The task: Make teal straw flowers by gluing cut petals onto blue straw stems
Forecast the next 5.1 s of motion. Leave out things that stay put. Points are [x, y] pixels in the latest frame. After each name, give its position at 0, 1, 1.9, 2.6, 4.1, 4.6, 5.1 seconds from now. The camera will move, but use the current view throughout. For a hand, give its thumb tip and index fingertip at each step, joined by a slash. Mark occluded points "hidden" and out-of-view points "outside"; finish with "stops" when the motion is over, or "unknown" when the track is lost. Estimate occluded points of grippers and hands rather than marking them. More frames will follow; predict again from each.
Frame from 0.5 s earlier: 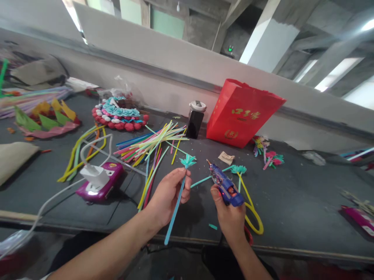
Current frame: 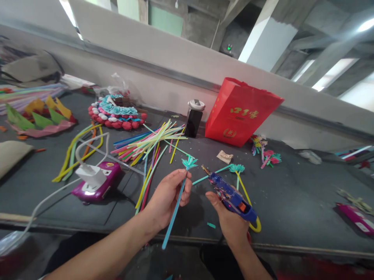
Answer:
teal flower on blue straw stem: [177, 205] [177, 212] [169, 195] [172, 202] [183, 227] [182, 229] [180, 231]
dark blue hot glue gun: [230, 196] [220, 192] [199, 193] [177, 184] stops
left hand: [188, 172]/[191, 177] [190, 177]/[193, 183] [178, 164]/[179, 167] [187, 172]/[188, 177] [203, 191]/[206, 200] [205, 193]/[203, 202] [205, 193]/[204, 202]
right hand: [209, 192]/[217, 201] [207, 192]/[211, 197] [197, 199]/[202, 188] [211, 202]/[209, 194] [213, 187]/[213, 188] stops

